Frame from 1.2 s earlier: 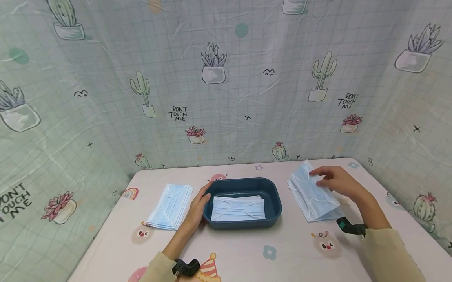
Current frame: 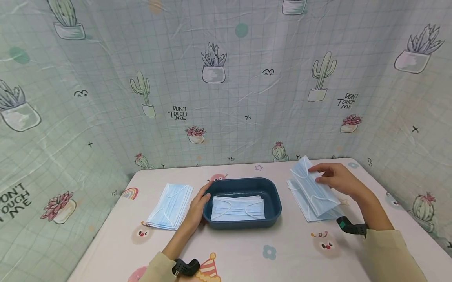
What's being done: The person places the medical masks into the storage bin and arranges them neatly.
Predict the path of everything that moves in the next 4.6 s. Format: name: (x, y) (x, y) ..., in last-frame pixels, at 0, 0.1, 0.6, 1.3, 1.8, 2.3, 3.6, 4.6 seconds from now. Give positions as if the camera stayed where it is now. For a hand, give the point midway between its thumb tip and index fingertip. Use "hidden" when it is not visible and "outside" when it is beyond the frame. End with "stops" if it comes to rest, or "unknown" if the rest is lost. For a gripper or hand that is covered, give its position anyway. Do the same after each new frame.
light blue medical mask: (315, 186) (315, 187) (314, 185) (313, 183) (312, 183) (310, 183) (296, 185) (271, 177)
right hand: (311, 176) (311, 176) (310, 175) (310, 173) (309, 173) (308, 174) (293, 175) (266, 168)

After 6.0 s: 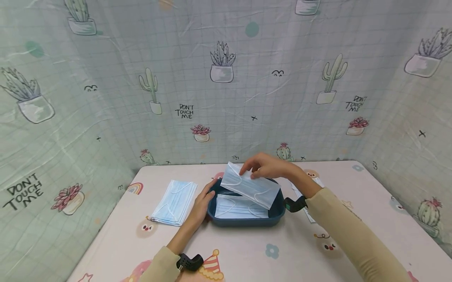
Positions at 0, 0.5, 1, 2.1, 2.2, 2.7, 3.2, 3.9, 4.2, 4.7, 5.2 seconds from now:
light blue medical mask: (250, 186) (246, 186) (245, 195) (244, 206) stops
right hand: (244, 177) (241, 179) (241, 185) (237, 200) (237, 200) (238, 198) (237, 197) (234, 198) (232, 199) (237, 191) (253, 184)

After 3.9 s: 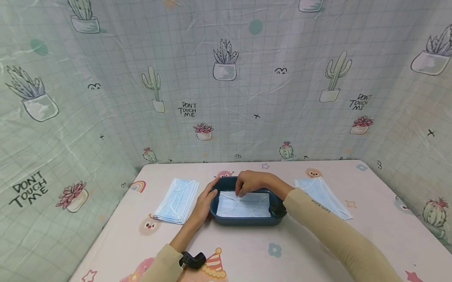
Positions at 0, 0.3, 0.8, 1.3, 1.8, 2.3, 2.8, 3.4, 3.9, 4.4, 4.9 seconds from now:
right hand: (236, 197) (235, 198) (239, 189) (256, 182) (281, 183) (298, 182) (304, 182) (309, 183) (314, 185) (318, 188) (318, 192)

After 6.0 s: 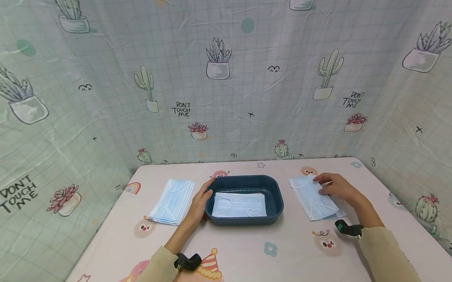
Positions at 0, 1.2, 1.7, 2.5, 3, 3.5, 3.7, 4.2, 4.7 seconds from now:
light blue medical mask: (314, 197) (314, 196) (313, 195) (312, 192) (314, 186) (314, 182) (315, 181) (318, 179) (317, 174)
right hand: (316, 187) (315, 189) (315, 188) (314, 183) (314, 176) (314, 171) (315, 170) (316, 168) (318, 164)

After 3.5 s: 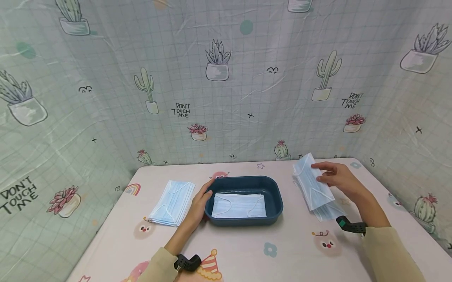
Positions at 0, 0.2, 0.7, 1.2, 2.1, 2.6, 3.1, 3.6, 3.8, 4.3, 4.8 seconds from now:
light blue medical mask: (314, 183) (314, 181) (317, 179) (316, 175) (312, 171) (308, 172) (305, 174) (300, 174) (298, 176) (294, 177) (284, 179)
right hand: (313, 172) (314, 170) (315, 169) (317, 165) (313, 163) (310, 164) (306, 165) (300, 167) (298, 167) (294, 168) (282, 172)

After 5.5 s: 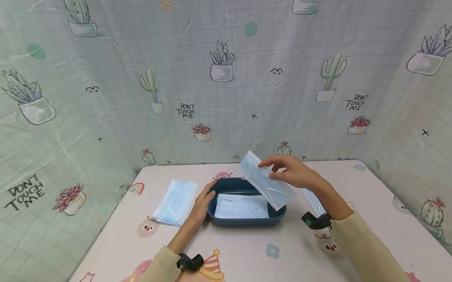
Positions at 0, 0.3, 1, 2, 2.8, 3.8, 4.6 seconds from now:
light blue medical mask: (267, 181) (262, 182) (256, 188) (251, 200) (242, 208) stops
right hand: (264, 172) (258, 173) (250, 180) (244, 193) (236, 202) (239, 195) (240, 197)

